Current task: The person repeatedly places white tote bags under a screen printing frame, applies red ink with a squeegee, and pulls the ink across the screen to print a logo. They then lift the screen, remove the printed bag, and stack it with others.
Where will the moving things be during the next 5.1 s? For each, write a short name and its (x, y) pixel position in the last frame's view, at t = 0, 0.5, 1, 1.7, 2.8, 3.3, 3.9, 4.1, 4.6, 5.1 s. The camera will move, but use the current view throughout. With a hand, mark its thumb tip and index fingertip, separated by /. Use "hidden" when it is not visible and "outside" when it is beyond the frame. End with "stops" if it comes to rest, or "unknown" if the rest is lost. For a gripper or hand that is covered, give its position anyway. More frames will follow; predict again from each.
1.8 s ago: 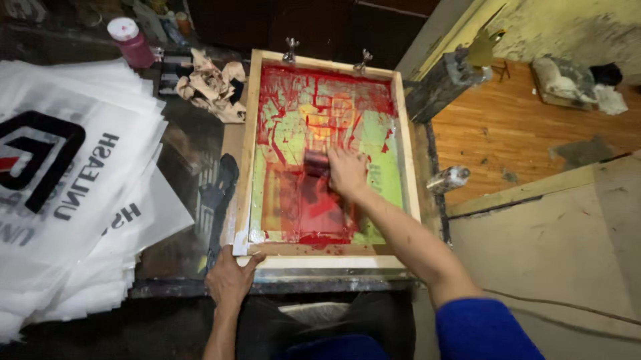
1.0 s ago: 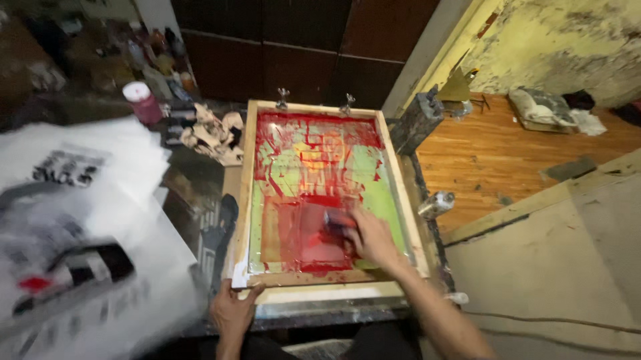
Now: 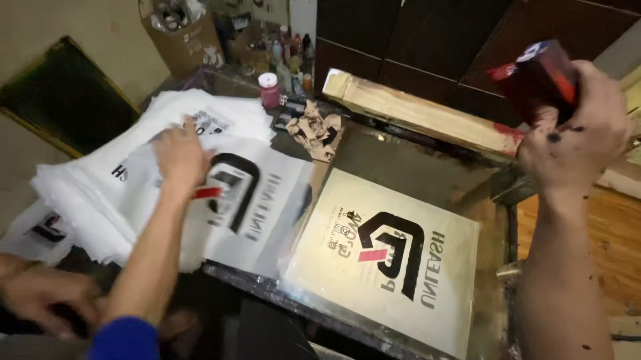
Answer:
red ink-stained squeegee: (536, 82) (536, 72) (538, 76) (555, 83) (525, 77) (518, 89) (523, 88) (526, 87) (420, 230) (378, 228)
wooden screen printing frame: (441, 118) (448, 117) (444, 116) (453, 112) (459, 108) (449, 110) (447, 107) (453, 108) (399, 204) (395, 205)
white logo bag: (230, 205) (186, 188) (186, 188) hidden hidden hidden hidden hidden hidden hidden
white logo bag: (200, 120) (200, 120) (200, 120) (328, 257) (332, 231) (398, 240) (395, 241) (392, 241) hidden hidden
left hand: (218, 154)/(186, 122) (391, 346)/(383, 351) (232, 226)/(211, 211) (337, 300)/(324, 255) (354, 289)/(347, 263) (391, 322)/(400, 301) (396, 334)/(402, 309) (395, 335)/(402, 309) (314, 265)/(296, 238) (313, 280)/(289, 269)
right hand: (548, 127)/(566, 76) (531, 110)/(543, 96) (553, 96)/(560, 83) (560, 110)/(589, 68) (542, 82)/(559, 81) (539, 90)/(556, 88) (536, 88)/(553, 83) (539, 89)/(557, 79) (429, 242)/(429, 230) (406, 249)/(393, 229)

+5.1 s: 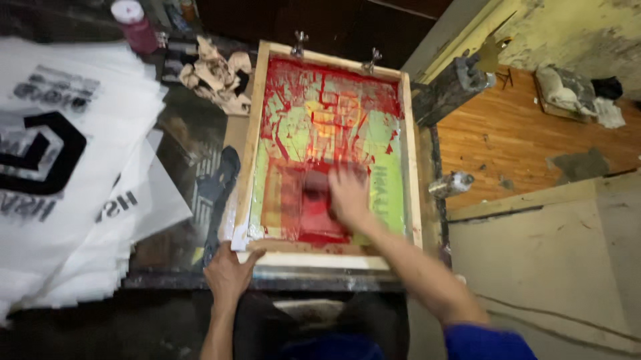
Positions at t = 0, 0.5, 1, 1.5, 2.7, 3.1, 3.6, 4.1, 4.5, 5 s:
red ink-stained squeegee: (319, 183) (353, 218) (446, 47) (451, 20) hidden (457, 1) (462, 5) (447, 10) (451, 21) (449, 15)
wooden screen printing frame: (330, 155) (338, 151) (374, 90) (391, 82) hidden (391, 53) (395, 44) (398, 43) (384, 46) (390, 52)
white logo bag: hidden hidden (343, 206) (97, 206) (139, 189) (139, 189) (139, 189) (139, 189) hidden hidden
white logo bag: (50, 155) (50, 155) (50, 155) (50, 155) (50, 155) (226, 235) (242, 234) (266, 221) (299, 207) (334, 203)
left hand: (264, 256)/(234, 253) (264, 237)/(241, 231) (264, 193)/(261, 176) (48, 152)/(24, 145) (130, 270)/(107, 268) (272, 261)/(274, 239) (337, 272)/(312, 239) (353, 255)/(329, 228) (319, 250)/(297, 227) (358, 251)/(333, 221)
right hand: (351, 197)/(334, 180) (365, 237)/(365, 207) (456, 108)/(478, 35) (464, 79)/(484, 3) unknown

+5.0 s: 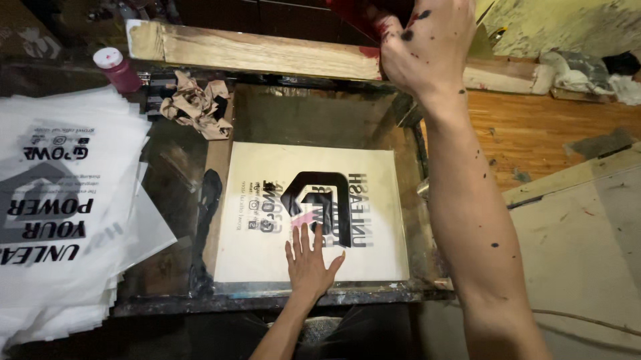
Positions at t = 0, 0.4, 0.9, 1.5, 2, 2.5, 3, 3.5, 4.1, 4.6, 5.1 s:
red ink-stained squeegee: (366, 15) (370, 29) (307, 216) (300, 219) (364, 101) (364, 28) (375, 0) outside (380, 5) (386, 23) (385, 26)
wooden screen printing frame: (330, 58) (332, 80) (309, 168) (309, 168) (323, 118) (333, 89) (325, 70) (326, 62) (319, 64) (337, 69) (340, 65)
white logo bag: (309, 212) (305, 217) hidden hidden (301, 224) (212, 217) outside outside outside hidden hidden
white logo bag: hidden hidden (57, 197) (57, 197) (57, 197) (57, 197) (57, 197) (99, 265) (138, 245) (288, 243) (300, 216)
left hand: (344, 259)/(318, 231) (340, 257)/(316, 229) (246, 267)/(222, 274) (247, 268)/(223, 274) (276, 212)/(237, 184) (125, 198)/(113, 215) (227, 271)/(227, 255) (119, 296)/(110, 275) (263, 257)/(239, 227) (275, 252)/(261, 232) (305, 256)/(282, 228)
right hand: (397, 29)/(410, 16) (392, 58)/(410, 19) (321, 240)/(317, 215) (314, 234)/(305, 220) (376, 111)/(384, 92) (379, 93)/(397, 2) (407, 62)/outside (404, 60)/outside (398, 57)/outside (396, 52)/(414, 39) (395, 49)/(411, 28)

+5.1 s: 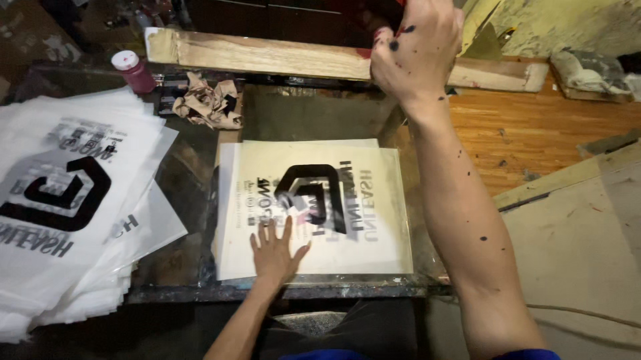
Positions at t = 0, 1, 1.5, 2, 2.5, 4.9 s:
red ink-stained squeegee: (381, 20) (348, 120) (301, 100) (297, 101) (298, 205) (316, 72)
wooden screen printing frame: (340, 60) (315, 116) (314, 164) stops
white logo bag: (306, 208) (317, 221) hidden hidden hidden hidden
crumpled beige rag: (207, 102) (207, 102) (207, 102) (207, 102) (207, 102) (188, 94)
left hand: (311, 249)/(289, 222) (284, 241)/(257, 220) (267, 262)/(239, 266) (271, 261)/(237, 264) (261, 263)/(235, 265) unknown
right hand: (391, 42)/(405, 21) (371, 145)/(373, 102) (318, 112)/(308, 94) (308, 113)/(301, 100) (328, 220)/(312, 211) (189, 77)/(189, 72)

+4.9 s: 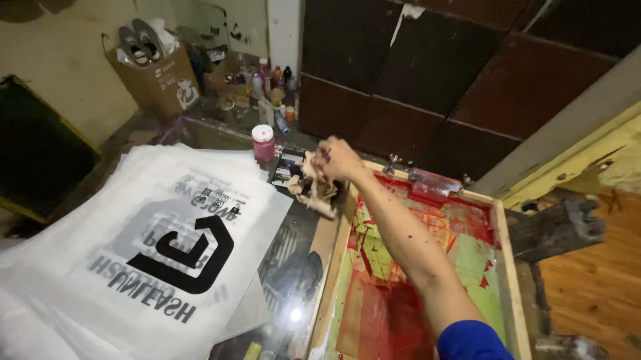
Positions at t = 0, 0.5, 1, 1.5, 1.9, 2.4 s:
crumpled beige rag: (316, 184) (307, 191) (313, 192) (309, 197) (309, 195) (306, 193)
right hand: (321, 169)/(323, 165) (310, 178)/(307, 178) (302, 229)/(305, 222) (311, 218)/(310, 235) (308, 224)/(312, 235) (294, 273)/(293, 282)

